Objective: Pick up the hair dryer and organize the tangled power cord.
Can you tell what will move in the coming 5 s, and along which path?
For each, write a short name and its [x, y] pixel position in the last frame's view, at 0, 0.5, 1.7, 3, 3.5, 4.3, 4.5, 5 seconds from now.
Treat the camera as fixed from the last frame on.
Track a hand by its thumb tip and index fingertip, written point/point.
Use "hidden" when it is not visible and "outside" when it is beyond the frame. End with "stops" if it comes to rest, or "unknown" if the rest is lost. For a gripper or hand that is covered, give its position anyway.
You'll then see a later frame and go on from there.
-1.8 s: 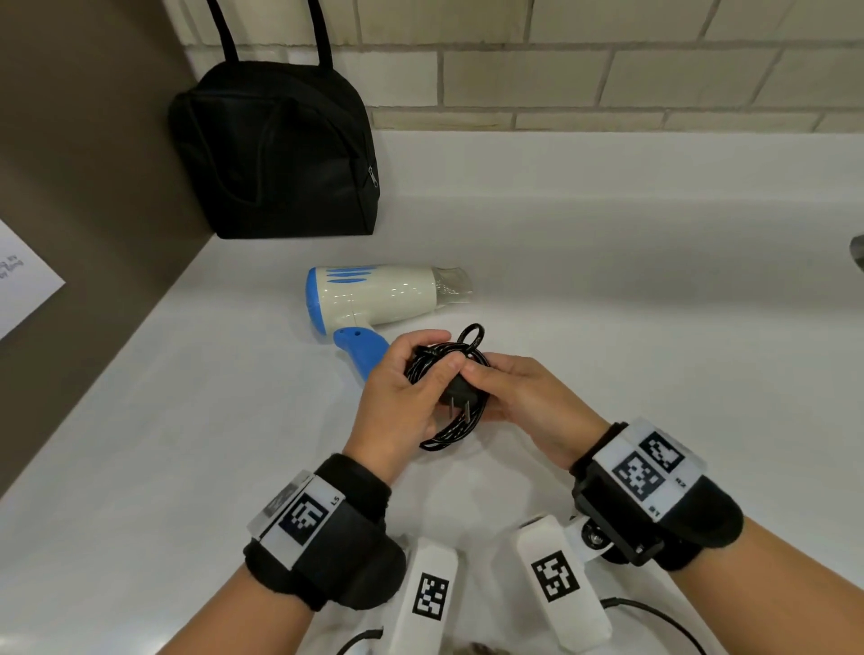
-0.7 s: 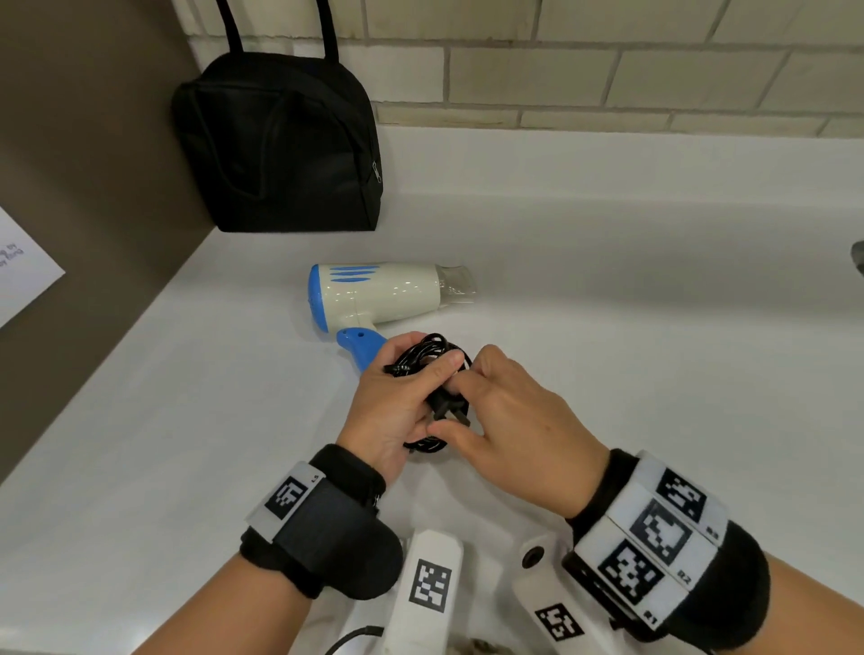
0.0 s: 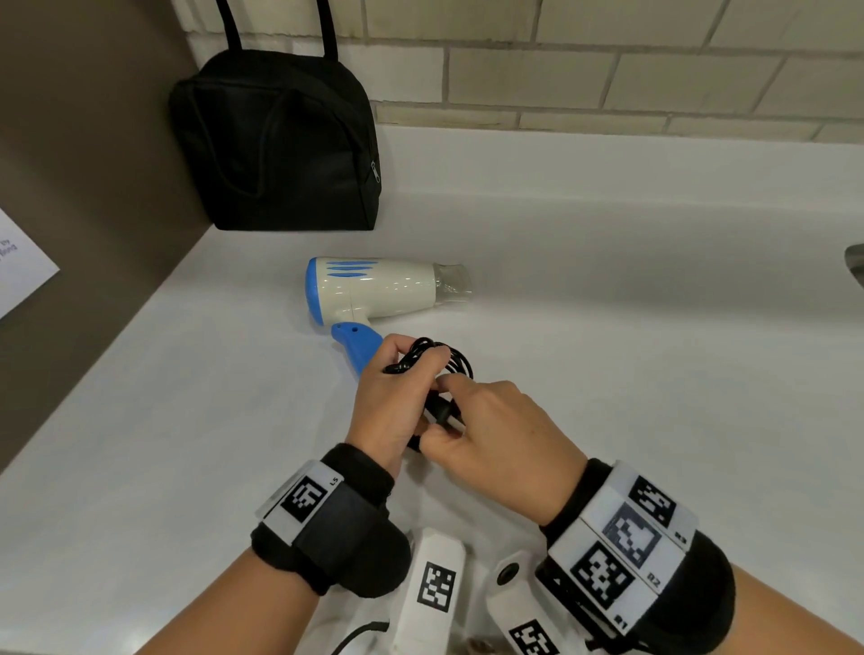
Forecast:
left hand: [450, 347]/[438, 352] [459, 368]/[450, 358] [503, 385]/[496, 367] [464, 335]/[453, 329] [461, 347]/[463, 326] [450, 331]/[465, 324] [447, 315]/[460, 337] [453, 326]/[461, 343]
right hand: [419, 415]/[423, 393] [472, 449]/[475, 450] [501, 291]/[514, 308] [466, 384]/[441, 375] [457, 402]/[450, 384] [464, 373]/[434, 363] [452, 377]/[431, 369] [460, 354]/[478, 335]

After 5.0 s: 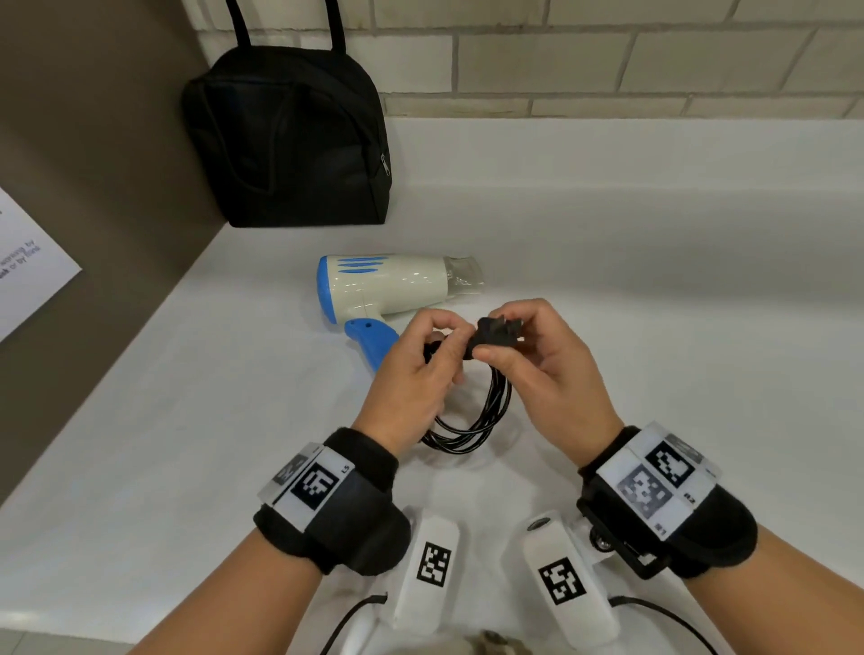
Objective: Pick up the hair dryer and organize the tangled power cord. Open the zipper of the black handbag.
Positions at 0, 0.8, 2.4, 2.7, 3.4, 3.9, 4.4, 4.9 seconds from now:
white and blue hair dryer with black cord: [378, 293] [380, 296] hidden hidden [636, 286] stops
black zippered handbag: [290, 138] [290, 138] [290, 138] [311, 168] [363, 246] [404, 306] [403, 303] [414, 295]
left hand: [464, 319]/[471, 335] [497, 367]/[480, 311] unknown
right hand: [471, 347]/[488, 327] [498, 301]/[502, 300] unknown

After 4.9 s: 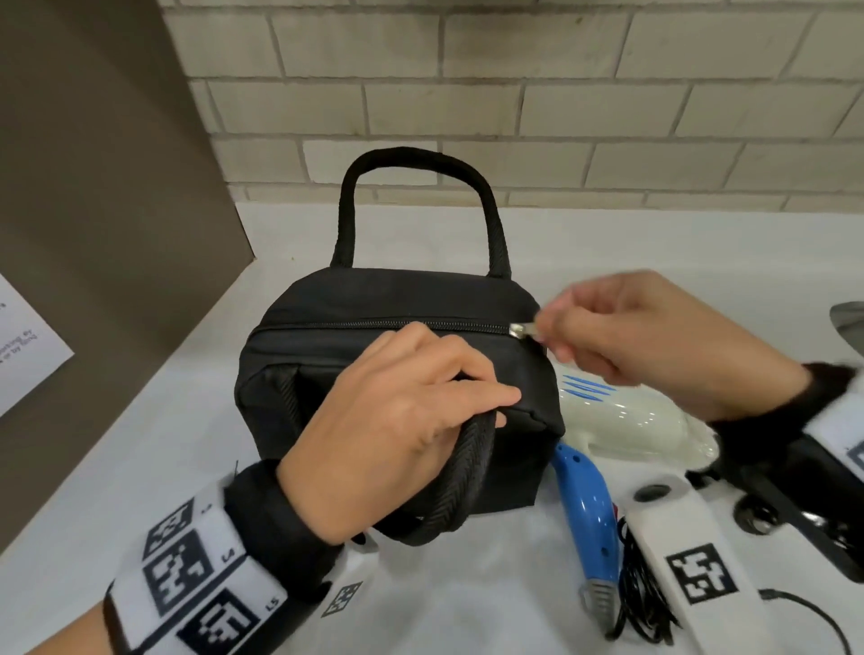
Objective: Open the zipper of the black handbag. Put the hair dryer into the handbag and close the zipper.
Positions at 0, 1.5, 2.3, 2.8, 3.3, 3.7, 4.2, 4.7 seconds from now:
white and blue hair dryer with black cord: [603, 425] [603, 425] [603, 425] [603, 425] [603, 425] [606, 435] [565, 429] [566, 408]
black zippered handbag: [402, 385] [408, 386] [405, 382] [399, 357] stops
left hand: [485, 406]/[521, 391] [251, 319]/[224, 344] [316, 328]/[325, 293] [308, 285]/[351, 258] [532, 627]/[545, 594] [609, 475]/[579, 477] [580, 478]/[581, 495] [594, 473]/[602, 478]
right hand: [533, 325]/[547, 352] [477, 321]/[487, 342] [432, 424]/[428, 366] [444, 435]/[438, 336] [677, 564]/[654, 499] [634, 553]/[636, 535] [573, 492]/[583, 445] [568, 448]/[566, 429]

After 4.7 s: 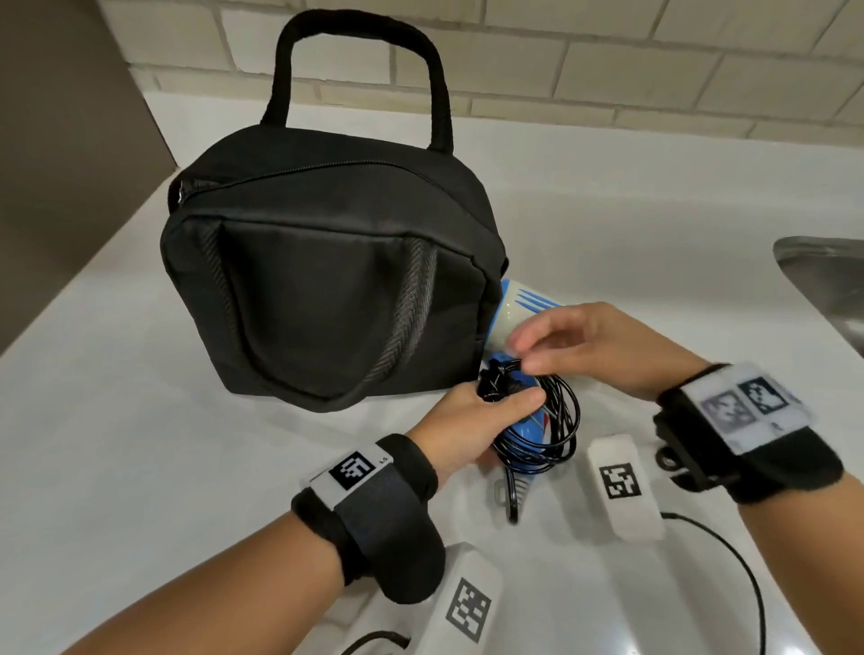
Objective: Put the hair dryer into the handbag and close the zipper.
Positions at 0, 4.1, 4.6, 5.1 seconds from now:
white and blue hair dryer with black cord: [513, 321] hidden [327, 228] [302, 209]
black zippered handbag: [335, 266] [339, 293] [379, 314] [369, 307]
left hand: [539, 392]/[547, 397] [277, 130]/[275, 119] [329, 217]/[297, 137] [294, 210]/[299, 131]

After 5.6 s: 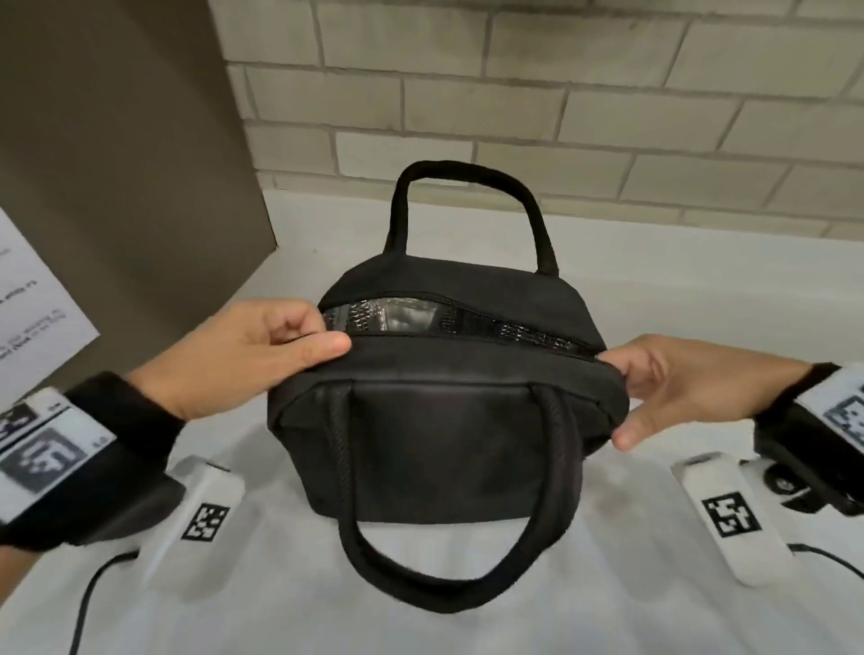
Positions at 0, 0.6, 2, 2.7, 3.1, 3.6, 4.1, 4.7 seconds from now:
black zippered handbag: [448, 392] [461, 394] [403, 372] [386, 381] [390, 389] [391, 364] stops
left hand: [350, 352]/[326, 373] [291, 387]/[310, 401] [352, 251]/[342, 294] [331, 301]/[356, 281] [343, 311]/[353, 309] [298, 285]/[307, 285] [299, 290]/[309, 290] [313, 265]/[318, 284]
right hand: [610, 469]/[570, 428] [654, 401]/[589, 290] [360, 301]/[342, 257] [349, 268]/[352, 264] [365, 280]/[374, 275] [580, 344]/[591, 352] [544, 407]/[556, 399] [416, 177]/[450, 117]

